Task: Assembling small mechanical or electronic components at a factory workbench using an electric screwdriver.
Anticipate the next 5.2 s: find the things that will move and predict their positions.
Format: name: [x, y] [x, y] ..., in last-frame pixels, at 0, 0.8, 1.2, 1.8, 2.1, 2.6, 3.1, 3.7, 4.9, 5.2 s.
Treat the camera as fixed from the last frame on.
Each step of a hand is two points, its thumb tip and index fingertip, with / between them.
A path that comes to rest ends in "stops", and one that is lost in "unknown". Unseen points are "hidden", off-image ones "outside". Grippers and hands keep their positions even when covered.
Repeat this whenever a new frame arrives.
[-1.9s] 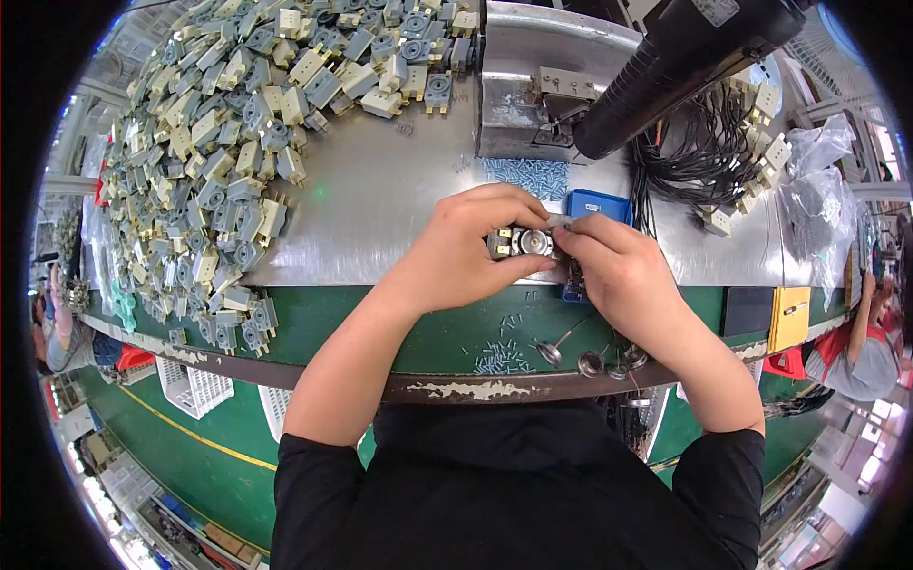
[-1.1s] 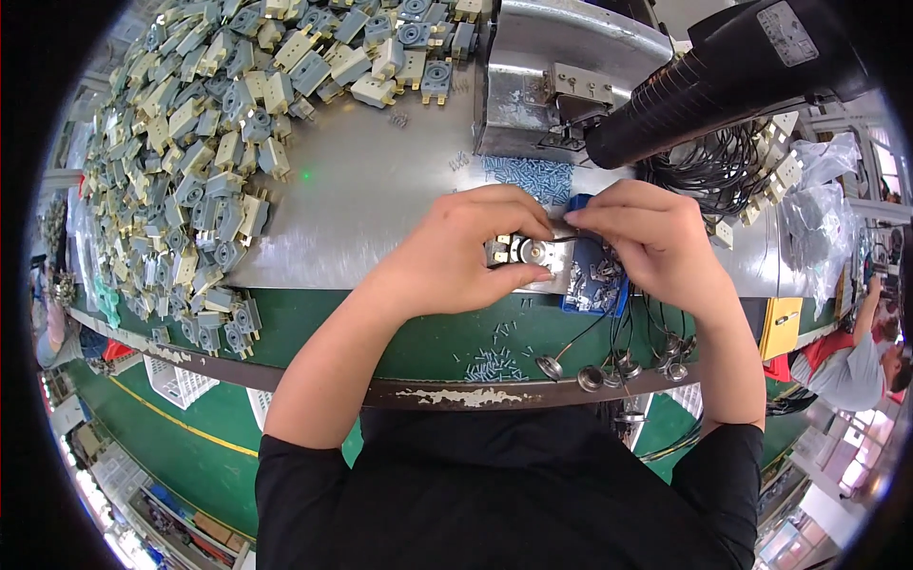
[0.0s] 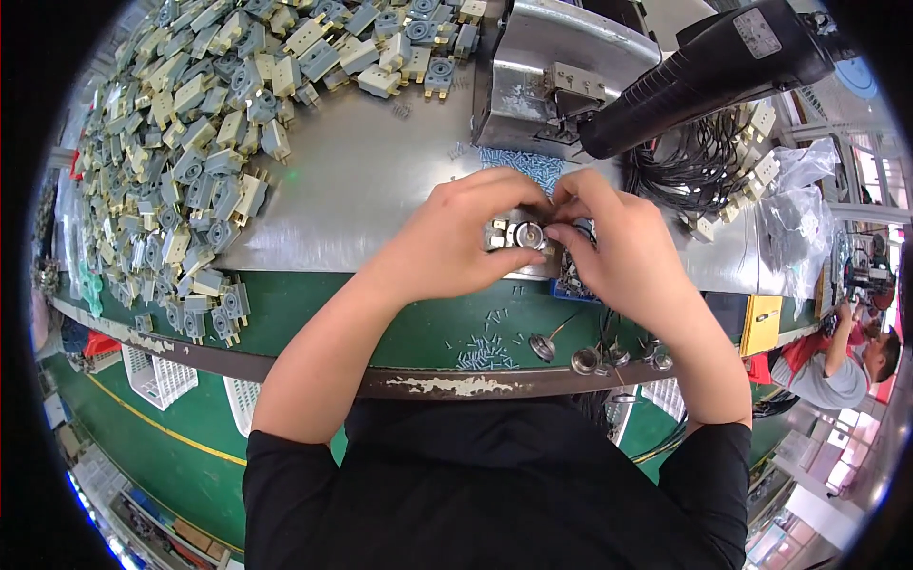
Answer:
black electric screwdriver: [706, 78] [730, 38] [726, 37] [724, 108] [724, 147] [723, 212] [733, 191] [733, 39] [693, 118] [681, 123]
right hand: [561, 230]/[561, 204] [857, 96]/outside [845, 102]/outside [896, 236]/outside [861, 224]/[655, 28] [826, 331]/[673, 122] [856, 324]/[701, 43] [841, 63]/outside [861, 234]/outside [845, 222]/[581, 18]

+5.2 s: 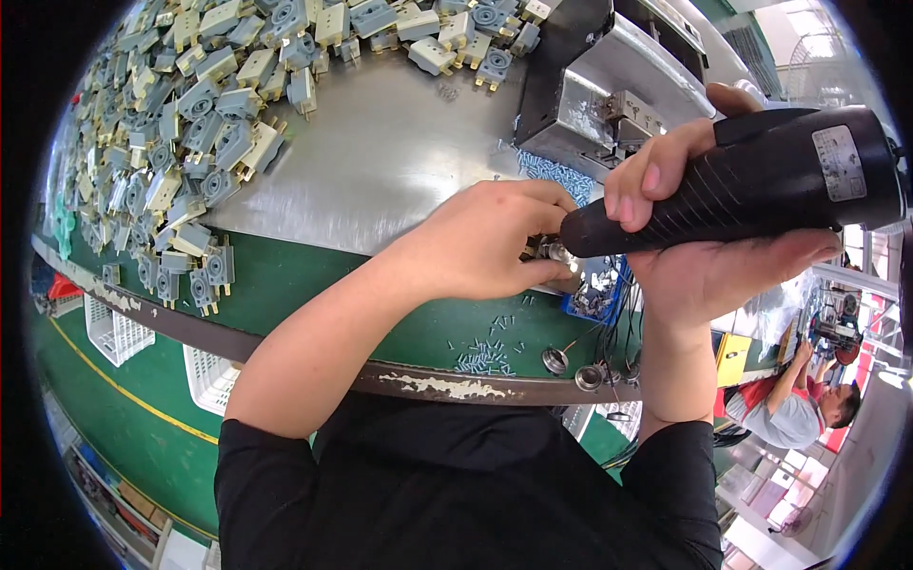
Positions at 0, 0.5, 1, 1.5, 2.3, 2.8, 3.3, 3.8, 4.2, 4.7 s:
black electric screwdriver: [739, 185] [728, 228] [794, 208] [741, 131] stops
grey and cream thermostat housing: [539, 248] [539, 245] [541, 248] [533, 267] [538, 246] [802, 155] [782, 164] stops
round metal diaphragm with black capillary lead: [551, 248] [547, 245] [555, 250] [556, 273] [558, 250] hidden hidden hidden hidden hidden
round metal diaphragm with black capillary lead: hidden hidden hidden hidden hidden hidden hidden [704, 394] [566, 263] [541, 270]
left hand: [561, 275]/[560, 243] [564, 274]/[568, 239] [563, 279]/[574, 244] [552, 297]/[563, 268] [554, 272]/[555, 248] [547, 355]/[557, 295] [543, 374]/[568, 340] [549, 371]/[577, 338] [568, 368]/[585, 241] [548, 234]/[519, 249]
right hand: [863, 310]/[686, 67] [804, 384]/[706, 139] [871, 369]/[820, 83] [736, 210]/[735, 176] [563, 278]/[584, 245] [789, 157]/[807, 161] [603, 317]/[624, 298] [680, 324]/[653, 291] [591, 297]/[619, 297] [579, 280]/[580, 265]

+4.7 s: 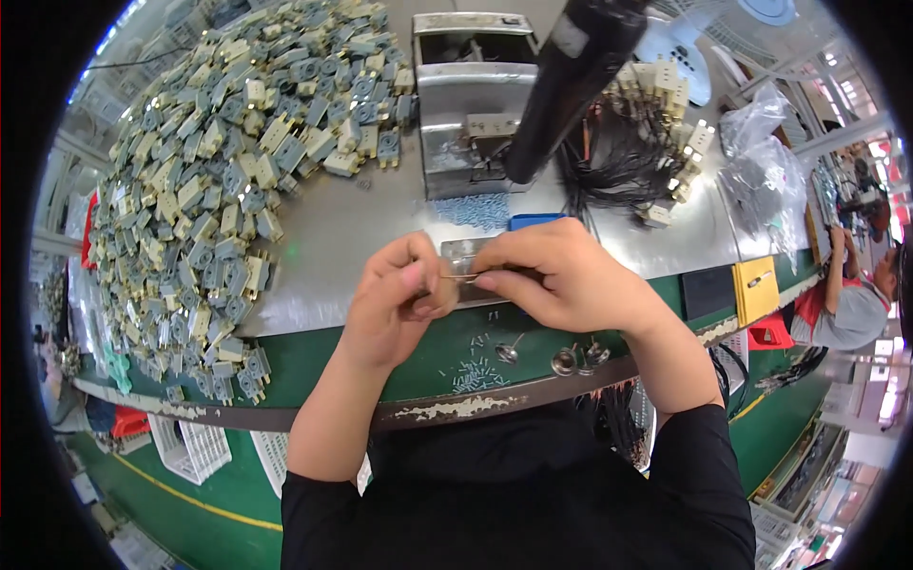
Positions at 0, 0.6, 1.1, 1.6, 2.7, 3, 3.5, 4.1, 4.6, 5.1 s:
round metal diaphragm with black capillary lead: [444, 291] [480, 285] [471, 311] [470, 298] [484, 296] [473, 267] [477, 264] [537, 309] [496, 314] [515, 284]
grey and cream thermostat housing: hidden hidden hidden hidden hidden hidden hidden [257, 281] [319, 207] [319, 207]
grey and cream thermostat housing: hidden hidden hidden hidden hidden hidden hidden hidden [256, 293] [284, 303]
left hand: [417, 266]/[424, 282] [481, 295]/[503, 280] [470, 345]/[481, 305] [492, 324]/[449, 293] [469, 291]/[498, 281] [485, 283]/[471, 257] [478, 275]/[471, 249] [274, 289]/[248, 270] [275, 297]/[255, 271] [296, 305]/[270, 281]
right hand: [488, 286]/[481, 274] [513, 280]/[512, 270] [500, 302]/[509, 295] [495, 283]/[509, 277] [526, 296]/[492, 271] [510, 295]/[477, 254] [514, 268]/[471, 243] [555, 275]/[543, 245] [538, 280]/[531, 262] [546, 257]/[548, 245]

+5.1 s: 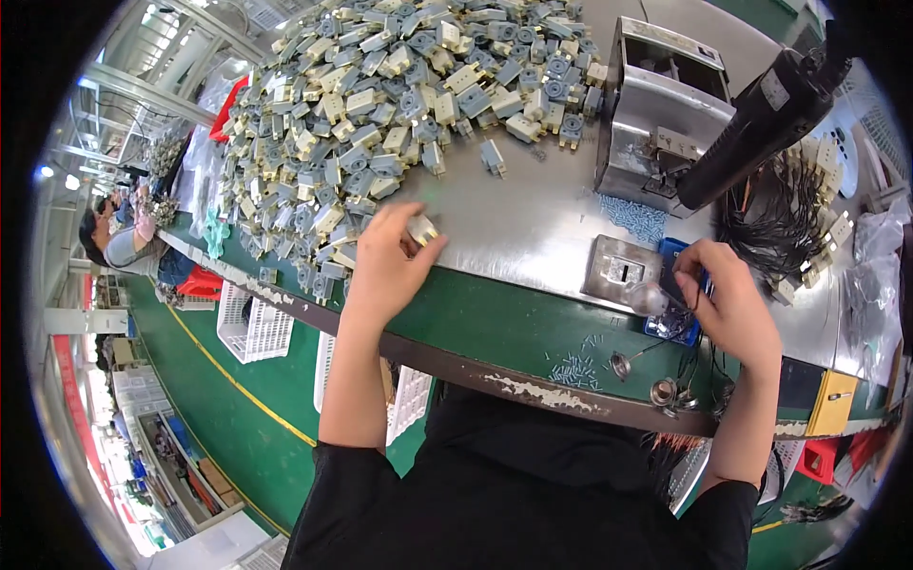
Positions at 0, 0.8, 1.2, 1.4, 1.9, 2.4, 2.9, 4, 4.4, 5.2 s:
round metal diaphragm with black capillary lead: [646, 298] [674, 305] [674, 314] [679, 316] [682, 324] [713, 312] [672, 327] [703, 253] [666, 253] [626, 271]
grey and cream thermostat housing: [421, 231] [548, 277] [584, 274] [582, 253] [614, 269] [624, 270] [624, 270] [618, 270] stops
left hand: [431, 237]/[415, 206] [498, 250]/[561, 247] [550, 252]/[586, 230] [589, 270]/[595, 224] [616, 289]/[627, 249] [624, 268]/[625, 240] [576, 192]/[578, 173] [617, 282]/[626, 264] [617, 288]/[628, 258] [628, 291]/[633, 260]
right hand: [682, 284]/[688, 274] [695, 276]/[700, 267] [696, 277]/[703, 268] [694, 278]/[702, 271] [696, 281]/[705, 271] [700, 276]/[711, 266] [704, 302]/[688, 282] [729, 278]/[699, 276] [691, 278]/[678, 262] [659, 282]/[654, 268]

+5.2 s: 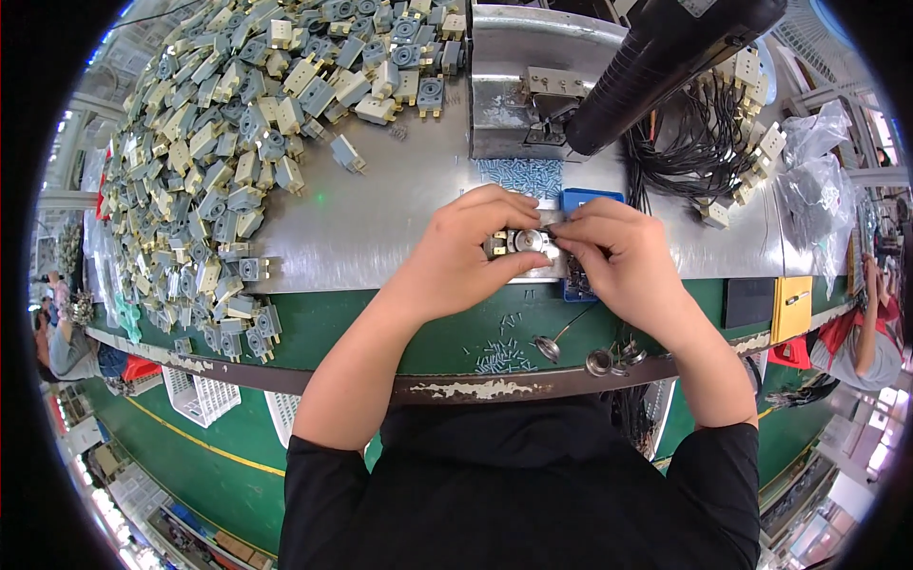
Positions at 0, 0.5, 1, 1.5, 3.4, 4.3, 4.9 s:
black electric screwdriver: [665, 64] [665, 64] [665, 64] [665, 64] [677, 14] [691, 164] [689, 172]
right hand: [570, 242]/[561, 229] [588, 241]/[561, 227] [583, 226]/[558, 213] [567, 229]/[559, 194] [787, 6]/outside [859, 283]/[628, 3] [831, 283]/[639, 23]

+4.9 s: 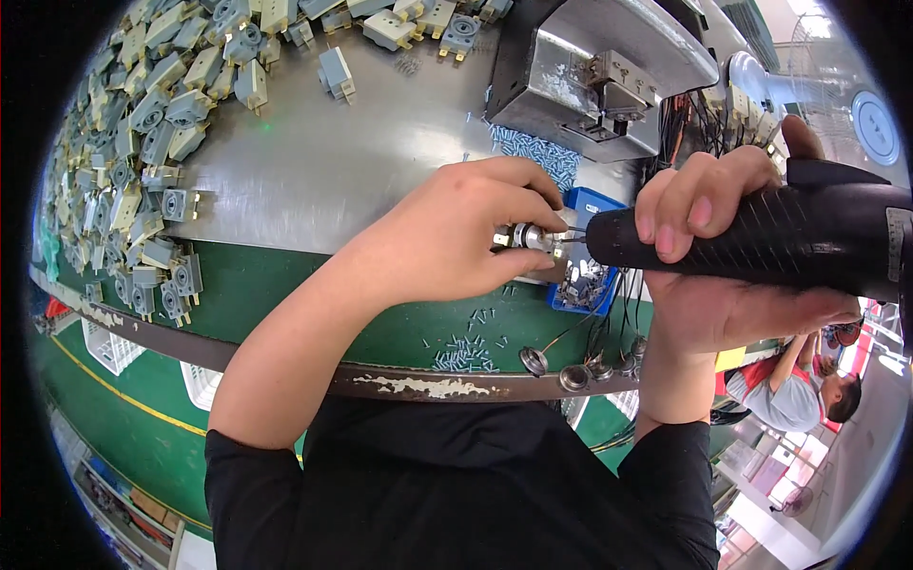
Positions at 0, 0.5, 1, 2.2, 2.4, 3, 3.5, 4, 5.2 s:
black electric screwdriver: [756, 232] [738, 248] [801, 228] [781, 87] [788, 89] [724, 211] [709, 206] [708, 230] [720, 72]
round metal diaphragm with black capillary lead: [532, 237] [530, 236] [526, 239] [527, 242] [531, 241] [531, 232] [532, 234] [531, 231] [540, 260]
grey and cream thermostat housing: [518, 237] [517, 237] [512, 240] [511, 242] [514, 241] [517, 234] [518, 236] [519, 232] [514, 261]
right hand: [847, 374]/[779, 84] [806, 405]/[772, 158] [897, 353]/[825, 92] [881, 166]/[769, 12] unknown

